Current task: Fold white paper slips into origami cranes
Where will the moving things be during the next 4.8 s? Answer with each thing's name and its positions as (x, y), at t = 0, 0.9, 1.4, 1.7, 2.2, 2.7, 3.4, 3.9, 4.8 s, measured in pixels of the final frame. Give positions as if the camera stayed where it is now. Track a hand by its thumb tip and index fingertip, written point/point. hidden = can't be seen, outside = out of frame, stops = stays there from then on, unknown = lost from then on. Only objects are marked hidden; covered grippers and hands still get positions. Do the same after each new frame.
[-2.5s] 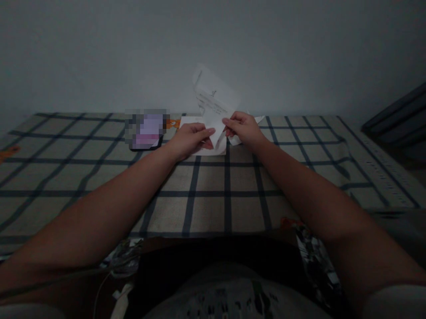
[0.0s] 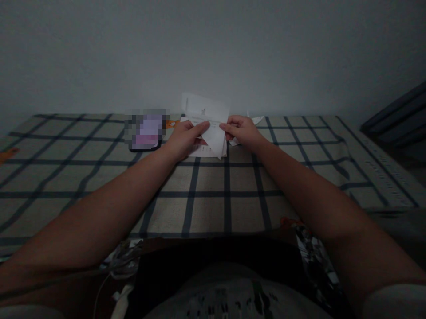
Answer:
white printed paper slip: (210, 121) (212, 122) (210, 121) (209, 127) (211, 118) (213, 113) (212, 109) (214, 111) (218, 110)
left hand: (211, 123)/(209, 126) (206, 114)/(203, 126) (193, 107)/(195, 117) (189, 106)/(195, 113) (204, 114)/(204, 126) (214, 125)/(209, 132) (205, 113)/(203, 124) (201, 119)/(191, 92) (207, 119)/(203, 125)
right hand: (218, 124)/(225, 130) (217, 122)/(226, 130) (219, 125)/(225, 131) (217, 126)/(224, 132) (219, 121)/(227, 128) (221, 117)/(229, 126) (223, 108)/(228, 119) (228, 107)/(228, 108) (231, 113)/(234, 116)

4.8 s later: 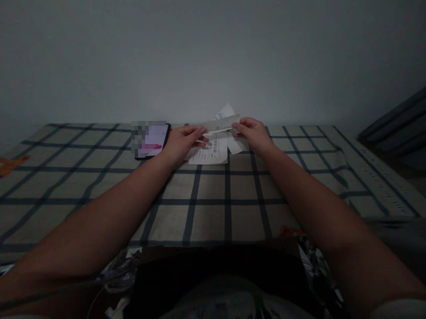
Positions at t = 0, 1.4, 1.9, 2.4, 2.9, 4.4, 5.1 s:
white printed paper slip: (220, 121) (219, 124) (219, 119) (218, 127) (211, 125) (209, 138) (208, 135)
left hand: (209, 129)/(205, 135) (212, 143)/(210, 141) (214, 143)/(215, 139) (216, 145)/(216, 144) (214, 141)/(209, 142) (217, 146)/(213, 147) (218, 144)/(215, 143)
right hand: (231, 124)/(235, 126) (227, 129)/(228, 123) (229, 125)/(231, 117) (227, 126)/(229, 119) (220, 127)/(223, 132) (218, 129)/(221, 136) (216, 132)/(220, 139)

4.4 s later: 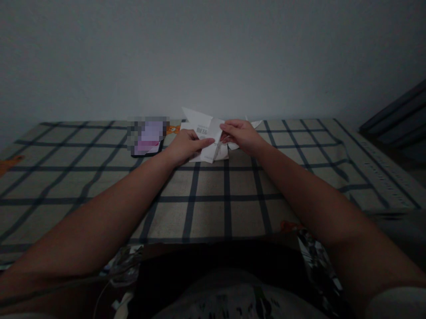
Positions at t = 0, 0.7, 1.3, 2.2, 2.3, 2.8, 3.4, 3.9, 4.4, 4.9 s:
white printed paper slip: (207, 133) (205, 130) (207, 132) (207, 133) (207, 133) (207, 135) (206, 132) (205, 130) (201, 127) (197, 121)
left hand: (215, 142)/(211, 143) (216, 140)/(213, 139) (216, 141)/(212, 143) (215, 142)/(210, 147) (215, 142)/(210, 146) (212, 133)/(207, 141) (212, 135)/(208, 130) (212, 134)/(208, 130) (210, 131)/(203, 128) (205, 127)/(198, 122)
right hand: (215, 123)/(219, 131) (214, 127)/(218, 134) (217, 124)/(221, 131) (218, 123)/(221, 132) (218, 123)/(221, 132) (217, 123)/(221, 130) (215, 125)/(220, 131) (216, 131)/(221, 136) stops

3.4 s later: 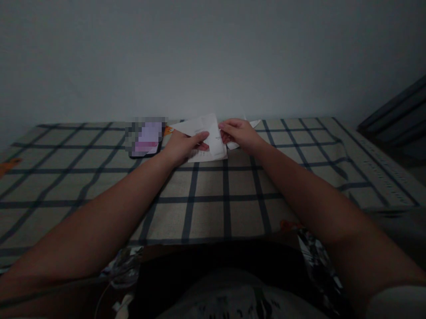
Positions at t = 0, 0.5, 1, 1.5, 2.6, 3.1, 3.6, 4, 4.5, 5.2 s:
white printed paper slip: (205, 132) (204, 130) (200, 127) (196, 122) (191, 119) (202, 129) (199, 127) (197, 124) (193, 120) (190, 118)
left hand: (210, 135)/(207, 130) (211, 134)/(206, 130) (208, 131)/(202, 128) (203, 127)/(197, 122) (199, 122)/(193, 124) (210, 135)/(204, 131) (207, 132)/(201, 129) (206, 130)/(200, 126) (202, 126)/(196, 123) (200, 124)/(194, 123)
right hand: (213, 125)/(219, 131) (215, 131)/(220, 136) (214, 132)/(217, 137) (213, 133)/(215, 139) (212, 135)/(219, 145) (213, 133)/(218, 139) (212, 137)/(218, 143) (212, 138)/(217, 143) (212, 137)/(216, 145) (213, 135)/(223, 146)

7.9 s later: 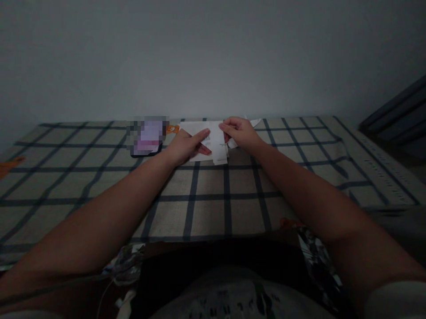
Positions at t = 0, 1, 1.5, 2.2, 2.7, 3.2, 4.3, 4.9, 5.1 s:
white printed paper slip: (210, 136) (204, 131) (197, 123) (193, 119) (213, 138) (211, 142) (212, 152) stops
left hand: (212, 129)/(209, 135) (210, 132)/(206, 122) (204, 125)/(198, 116) (201, 122)/(196, 121) (207, 125)/(206, 118) (213, 137)/(208, 134) (212, 130)/(208, 133) (209, 128)/(203, 132) (208, 128)/(203, 132)
right hand: (216, 125)/(223, 131) (214, 130)/(218, 134) (213, 136)/(213, 135) (216, 140)/(210, 134) (226, 123)/(221, 121) (218, 124)/(215, 122) (213, 140)/(215, 140) stops

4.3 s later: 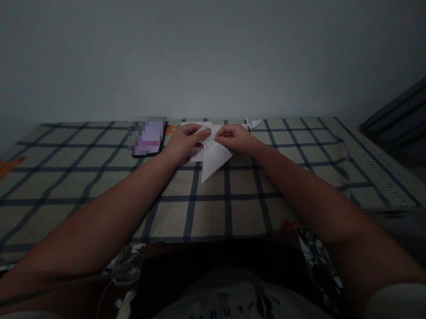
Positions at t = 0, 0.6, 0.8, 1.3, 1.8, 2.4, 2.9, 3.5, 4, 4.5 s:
white printed paper slip: (212, 152) (211, 152) (211, 152) (210, 152) (214, 154) (216, 156) (215, 154) (208, 145) (208, 143) (208, 136)
left hand: (213, 131)/(208, 133) (210, 129)/(204, 132) (209, 129)/(204, 133) (207, 127)/(197, 133) (214, 136)/(206, 138) (217, 140)/(211, 142) (216, 137)/(209, 139) (205, 125)/(199, 130) (205, 123)/(198, 127) (211, 133)/(200, 138)

